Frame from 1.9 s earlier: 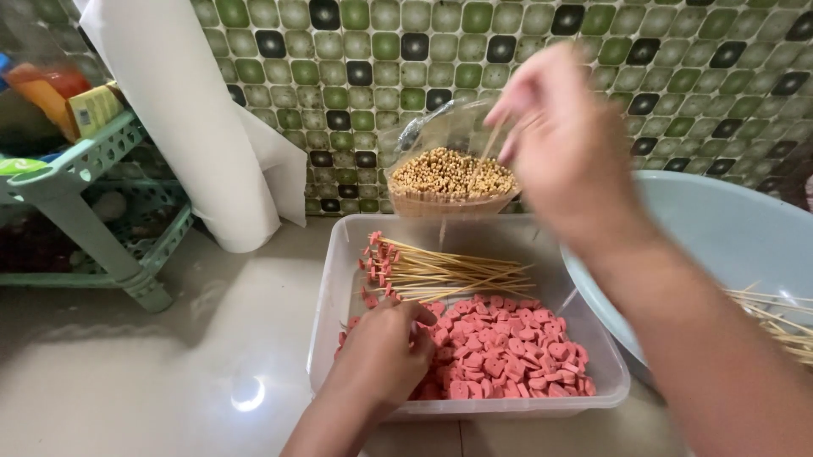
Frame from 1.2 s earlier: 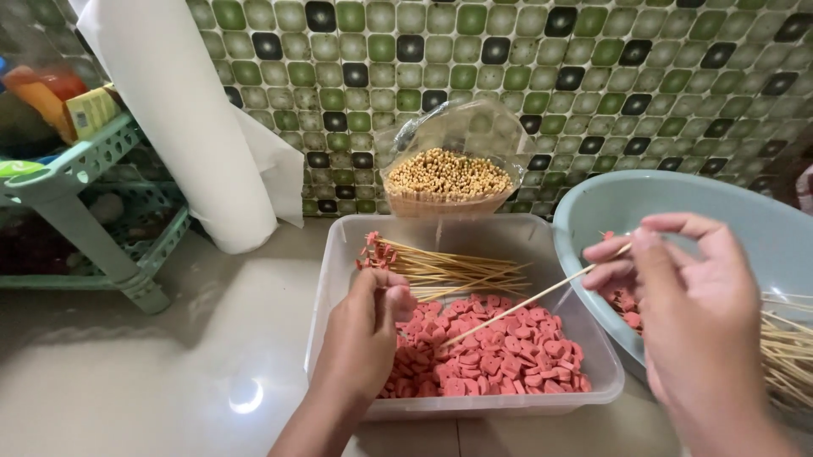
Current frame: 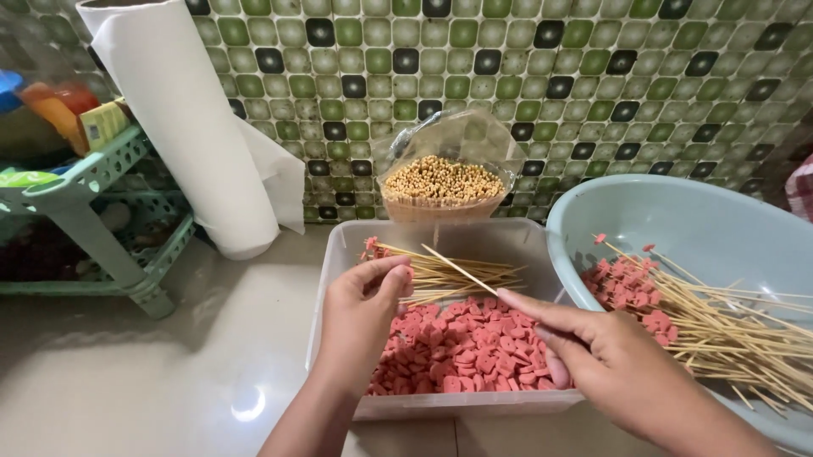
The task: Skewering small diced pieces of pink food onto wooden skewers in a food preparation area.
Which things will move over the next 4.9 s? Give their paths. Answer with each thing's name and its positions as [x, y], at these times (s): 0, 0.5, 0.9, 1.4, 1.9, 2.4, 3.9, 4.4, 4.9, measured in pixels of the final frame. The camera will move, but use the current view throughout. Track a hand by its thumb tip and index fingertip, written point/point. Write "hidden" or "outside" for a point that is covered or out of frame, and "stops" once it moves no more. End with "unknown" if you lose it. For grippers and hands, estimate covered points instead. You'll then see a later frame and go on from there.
wooden skewer: [489, 289] [480, 302] [482, 311] [484, 319] [487, 320] [448, 269] hidden hidden hidden
wooden skewer: hidden hidden hidden hidden hidden hidden hidden [596, 125] [545, 283]
left hand: [402, 268]/[412, 262] [403, 268]/[408, 262] [404, 272]/[409, 262] [410, 277]/[411, 267] [422, 293]/[422, 277] [427, 332]/[418, 322] [385, 349]/[428, 340] [403, 340]/[434, 323] [427, 349]/[437, 314]
right hand: [544, 335]/[498, 289] [534, 339]/[486, 303] [528, 347]/[486, 310] [532, 352]/[488, 319] [531, 350]/[489, 319] [506, 287]/[469, 275] [441, 195]/[453, 207] [757, 47]/[689, 48] [653, 217]/[661, 225]

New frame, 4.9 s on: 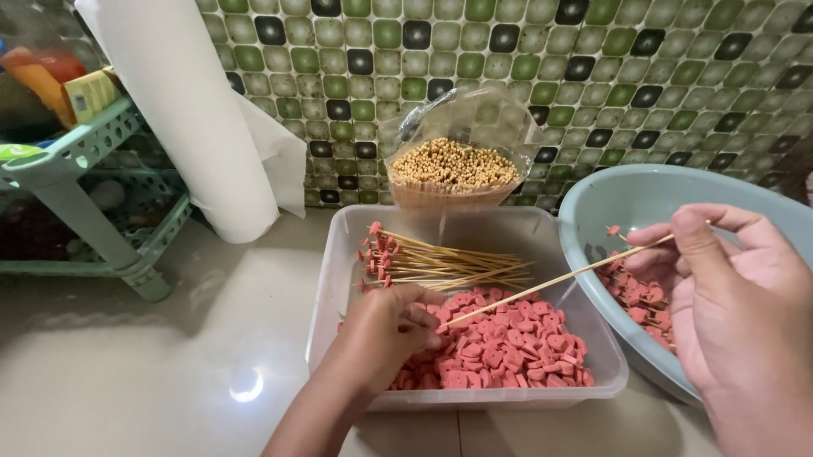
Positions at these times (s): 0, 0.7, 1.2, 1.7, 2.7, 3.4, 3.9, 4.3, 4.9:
wooden skewer: [561, 278] [511, 269] [498, 329] [496, 320] [490, 317] [472, 275] [447, 253] hidden hidden
small pink food piece: [440, 328] [383, 272] [397, 284] [397, 278] [400, 274] [399, 245] hidden hidden hidden
left hand: [434, 342]/[444, 306] [381, 271]/[374, 269] [398, 281]/[393, 278] [398, 279]/[390, 272] [414, 287]/[400, 261] [396, 279]/[380, 241] [423, 318]/[414, 336] [436, 338]/[417, 347] [427, 340]/[440, 341]
right hand: [684, 211]/[691, 220] [616, 249]/[608, 252] [564, 359]/[545, 342] [556, 349]/[529, 332] [538, 339]/[511, 333] [514, 291]/[485, 254] [487, 274]/[468, 275] [456, 255]/[471, 270] [477, 176]/[481, 187]

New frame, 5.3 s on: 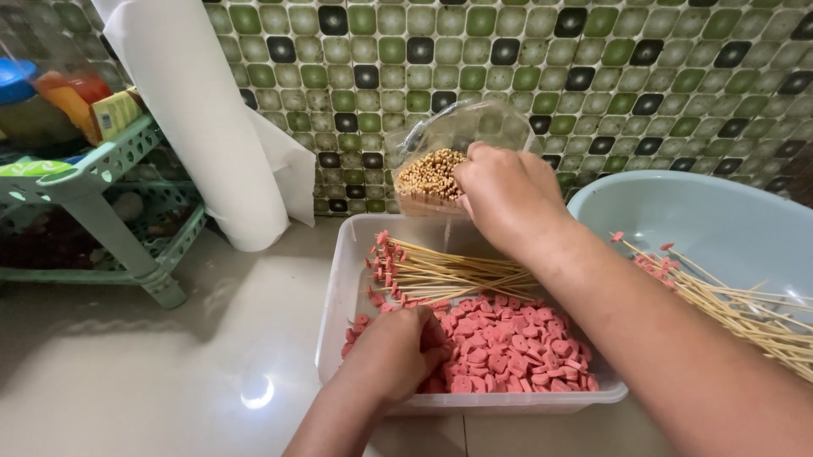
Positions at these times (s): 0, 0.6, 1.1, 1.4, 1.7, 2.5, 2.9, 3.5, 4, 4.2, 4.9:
wooden skewer: hidden hidden hidden hidden [611, 120] [516, 314] [495, 334] [476, 320] [472, 322] [475, 323] [476, 305]
small pink food piece: hidden [425, 331] hidden hidden hidden [415, 294] [417, 294] [393, 280] [391, 279] [390, 282] [410, 270]
left hand: [445, 350]/[430, 349] [419, 345]/[432, 329] [431, 325]/[437, 315] [434, 324]/[439, 319] [427, 307]/[428, 312] [416, 294]/[423, 299] [419, 295]/[426, 296] [390, 287]/[396, 274] [386, 282]/[388, 269] [392, 284]/[385, 263] [405, 303]/[404, 260]
right hand: [477, 190]/[484, 199] [489, 190]/[477, 190] [466, 193]/[454, 172] [470, 156]/[461, 161] [719, 48]/[710, 64] [582, 324]/[566, 313] [526, 352]/[493, 329] [521, 351]/[488, 323] [522, 354]/[489, 326] [522, 354]/[488, 325] [516, 338]/[484, 310]

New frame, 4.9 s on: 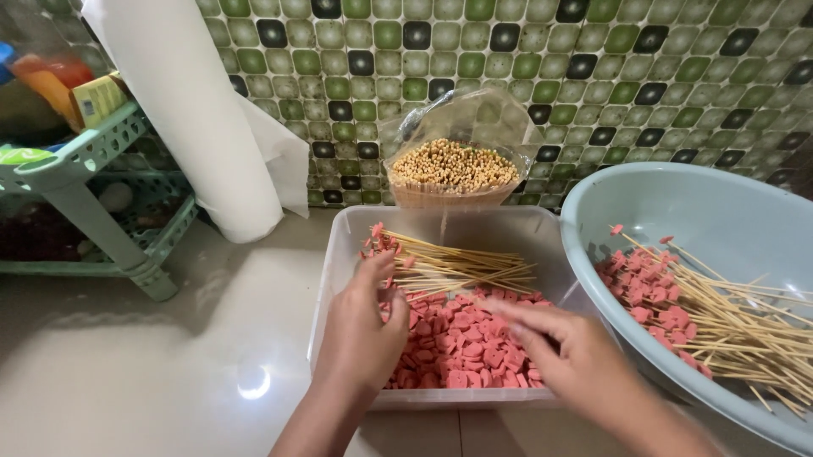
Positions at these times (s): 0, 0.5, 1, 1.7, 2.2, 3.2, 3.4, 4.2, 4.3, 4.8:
wooden skewer: [473, 298] [449, 231] [450, 243] [448, 245] hidden hidden hidden hidden hidden hidden
wooden skewer: hidden hidden hidden hidden hidden [554, 241] [502, 269] [495, 333] [487, 329] [482, 296]
small pink food piece: [405, 263] [382, 221] [396, 227] stops
left hand: [400, 296]/[399, 252] [419, 323]/[425, 325] [426, 341]/[420, 350] [430, 339]/[423, 338] [409, 330]/[427, 308] [390, 290]/[409, 274] [397, 289]/[412, 277] [414, 296]/[421, 293] [398, 289]/[407, 288] [379, 266]/[379, 259]
right hand: [513, 332]/[480, 303] [513, 261]/[473, 252] [482, 254]/[481, 267] [448, 185]/[462, 191] [439, 190]/[444, 187] [676, 169]/[683, 163] [597, 210]/[580, 208] [511, 338]/[482, 336] [507, 334]/[475, 335] [532, 326]/[507, 311]

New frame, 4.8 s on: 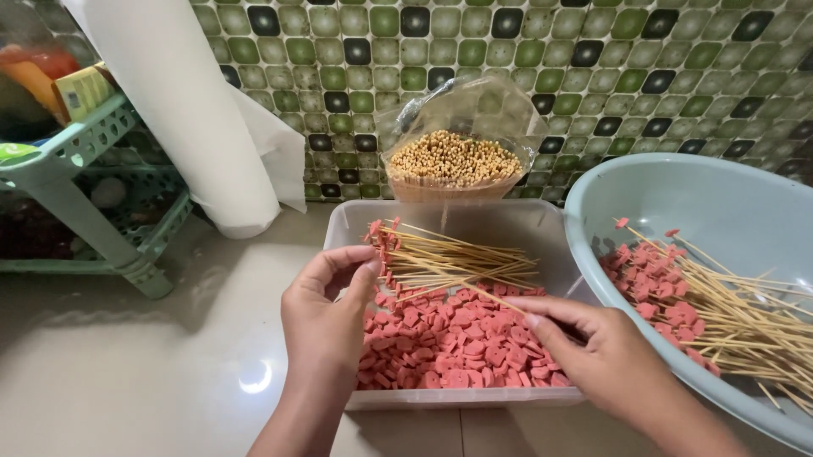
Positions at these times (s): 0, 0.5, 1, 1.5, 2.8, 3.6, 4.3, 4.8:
wooden skewer: [483, 293] [468, 304] [467, 307] [467, 305] [454, 255] hidden hidden hidden
small pink food piece: [377, 259] [380, 266] [378, 265] [380, 268] [383, 217] hidden hidden hidden
left hand: [375, 264]/[376, 256] [380, 270]/[383, 251] [376, 271]/[371, 252] [380, 272]/[373, 254] [397, 284]/[401, 263] [430, 343]/[437, 331] [410, 340]/[442, 329] [401, 335]/[434, 315]
right hand: [534, 324]/[508, 308] [525, 337]/[499, 309] [527, 339]/[499, 314] [528, 338]/[501, 313] [528, 301]/[511, 305] [469, 204]/[443, 198] [449, 188]/[460, 184] [484, 87]/[481, 97]

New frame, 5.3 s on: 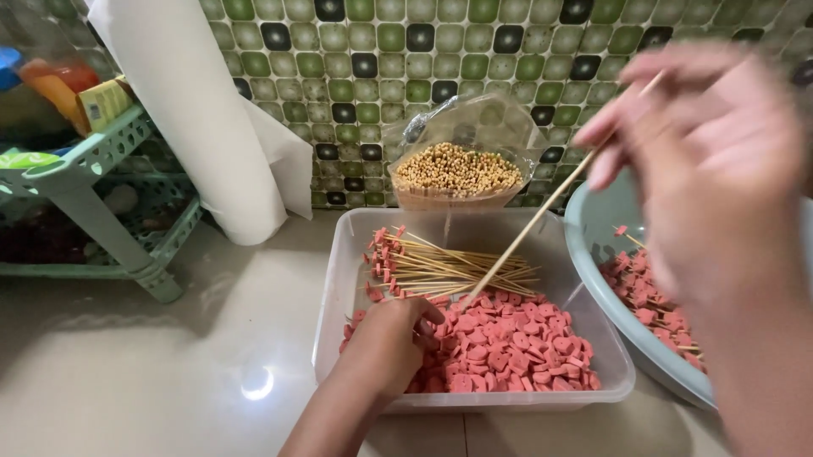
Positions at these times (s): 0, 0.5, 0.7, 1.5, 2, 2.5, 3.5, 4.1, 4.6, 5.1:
wooden skewer: [556, 194] [529, 265] [522, 280] [523, 272] [523, 272] [521, 271] [492, 283] [456, 247] hidden hidden
small pink food piece: hidden hidden hidden [402, 292] [398, 286] [390, 279] [388, 272] [381, 224] hidden hidden
left hand: [395, 343]/[438, 323] [408, 317]/[431, 296] [409, 308]/[424, 290] [400, 289]/[404, 272] [402, 288]/[399, 270] [390, 286]/[390, 258] [394, 289]/[383, 254] [395, 293]/[411, 278] [427, 319]/[440, 310] [427, 321]/[425, 327]
right hand: [627, 83]/[634, 74] [637, 201]/[630, 203] [616, 235]/[609, 240] [641, 247]/[632, 253] [641, 247]/[638, 252] [634, 244]/[630, 256] [576, 295]/[566, 292] [552, 275]/[531, 279] [489, 213]/[500, 242] [453, 165]/[465, 170]

